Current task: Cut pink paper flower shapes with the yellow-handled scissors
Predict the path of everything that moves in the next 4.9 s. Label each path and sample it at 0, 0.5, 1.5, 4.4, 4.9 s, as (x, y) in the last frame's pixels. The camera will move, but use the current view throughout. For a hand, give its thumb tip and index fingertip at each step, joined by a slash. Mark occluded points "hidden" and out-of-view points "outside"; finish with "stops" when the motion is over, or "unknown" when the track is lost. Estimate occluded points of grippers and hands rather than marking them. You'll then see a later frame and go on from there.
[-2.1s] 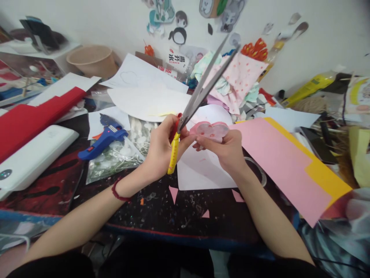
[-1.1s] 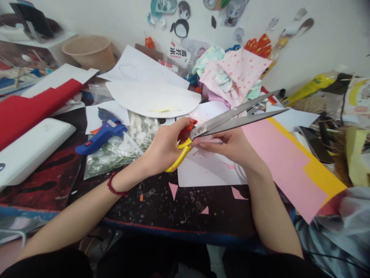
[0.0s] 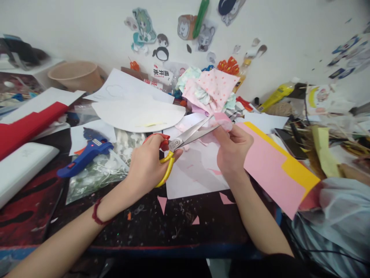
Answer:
yellow and red handled scissors: (176, 143) (178, 143) (177, 145) (159, 153) (158, 152)
pink paper flower shape: (216, 126) (210, 131) (201, 141) hidden hidden
left hand: (176, 150)/(166, 147) (180, 150)/(167, 149) (180, 153)/(167, 147) (152, 162)/(148, 154) (154, 162)/(146, 156)
right hand: (214, 126)/(218, 138) (204, 131)/(211, 144) (197, 141)/(198, 140) unknown

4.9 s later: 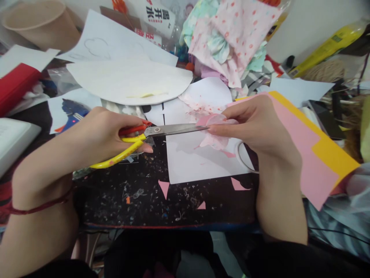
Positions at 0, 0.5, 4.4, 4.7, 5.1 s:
yellow and red handled scissors: (156, 130) (156, 129) (153, 122) stops
pink paper flower shape: hidden (217, 121) (230, 108) (234, 102) (236, 100)

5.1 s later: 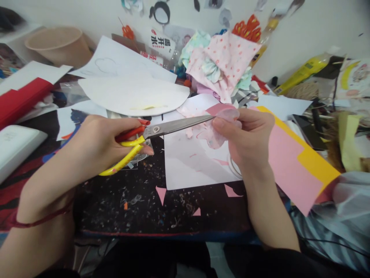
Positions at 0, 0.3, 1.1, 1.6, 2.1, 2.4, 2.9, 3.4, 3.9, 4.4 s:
yellow and red handled scissors: (155, 130) (157, 128) (176, 131) (176, 132) (174, 131) (175, 132) (176, 133) stops
pink paper flower shape: (223, 117) (222, 114) (212, 122) (209, 126) (202, 129) (200, 129) (198, 131) (200, 131) stops
left hand: (150, 147)/(133, 142) (152, 145)/(139, 132) (178, 147)/(161, 138) (175, 148)/(160, 135) (173, 148)/(159, 135) (175, 148)/(160, 137) (178, 148)/(162, 140) (178, 150)/(163, 139) (176, 150)/(161, 142) (176, 151)/(162, 143)
right hand: (210, 120)/(215, 126) (210, 118)/(214, 118) (207, 121)/(210, 127) (203, 125)/(204, 125) (199, 128)/(201, 132) (196, 128)/(199, 134) (195, 127)/(197, 133) (197, 128)/(197, 133) stops

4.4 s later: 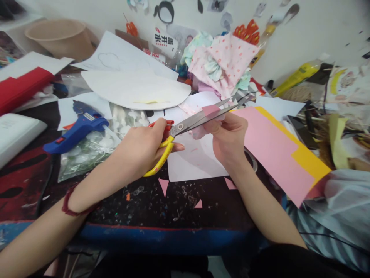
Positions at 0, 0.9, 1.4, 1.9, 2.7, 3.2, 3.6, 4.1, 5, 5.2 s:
pink paper flower shape: (207, 123) (208, 124) (208, 129) (209, 132) (208, 131) (209, 132) (209, 134) (210, 134) (212, 135) (213, 135)
left hand: (179, 143)/(166, 135) (175, 143)/(161, 137) (174, 143)/(158, 140) unknown
right hand: (204, 120)/(205, 125) (205, 123)/(210, 125) (206, 126)/(209, 125) (206, 126)/(210, 124) (205, 127)/(206, 124) (203, 130)/(206, 122) (202, 132)/(205, 125) (202, 133)/(205, 126) (204, 133)/(205, 127) (206, 133)/(205, 128)

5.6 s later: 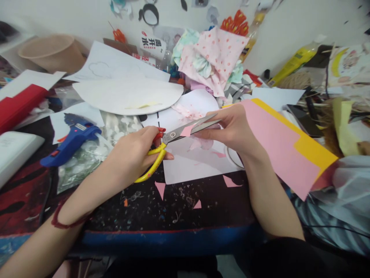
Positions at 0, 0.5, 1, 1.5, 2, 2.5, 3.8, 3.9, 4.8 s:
yellow and red handled scissors: (171, 136) (172, 138) (166, 127) (165, 120) (150, 66) hidden hidden hidden hidden
pink paper flower shape: (202, 135) (202, 135) (203, 130) (214, 127) (245, 86) hidden hidden hidden hidden
left hand: (170, 150)/(155, 146) (173, 154)/(155, 148) (167, 144)/(152, 140) (168, 134)/(154, 125) (156, 90)/(141, 95) unknown
right hand: (195, 135)/(192, 130) (196, 137)/(190, 129) (196, 134)/(207, 139) (205, 127)/(208, 130) (226, 81)/(231, 89) unknown

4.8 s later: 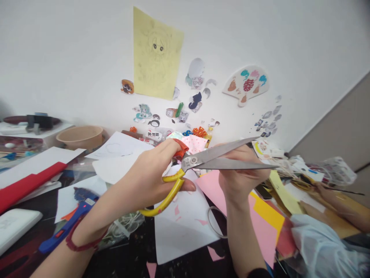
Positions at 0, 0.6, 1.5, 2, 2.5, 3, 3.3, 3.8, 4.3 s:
yellow and red handled scissors: (192, 161) (192, 163) (173, 138) (178, 142) (176, 143) (180, 144) (164, 136) (170, 138) (173, 152)
pink paper flower shape: hidden hidden (213, 158) (209, 162) (206, 163) (206, 160) (197, 151) (205, 150) (218, 147)
left hand: (191, 180)/(177, 166) (196, 181)/(176, 166) (194, 156)/(179, 159) (197, 158)/(184, 166) (199, 161)/(182, 165) (197, 165)/(181, 164) (189, 157)/(172, 157) (192, 160)/(175, 157) (180, 161)/(165, 163)
right hand: (217, 158)/(219, 156) (218, 158)/(222, 158) (200, 157)/(204, 162) (201, 152)/(205, 162) (199, 154)/(202, 161) (192, 158)/(197, 165) (197, 158)/(201, 165) (204, 152)/(209, 161) (217, 151)/(224, 161)

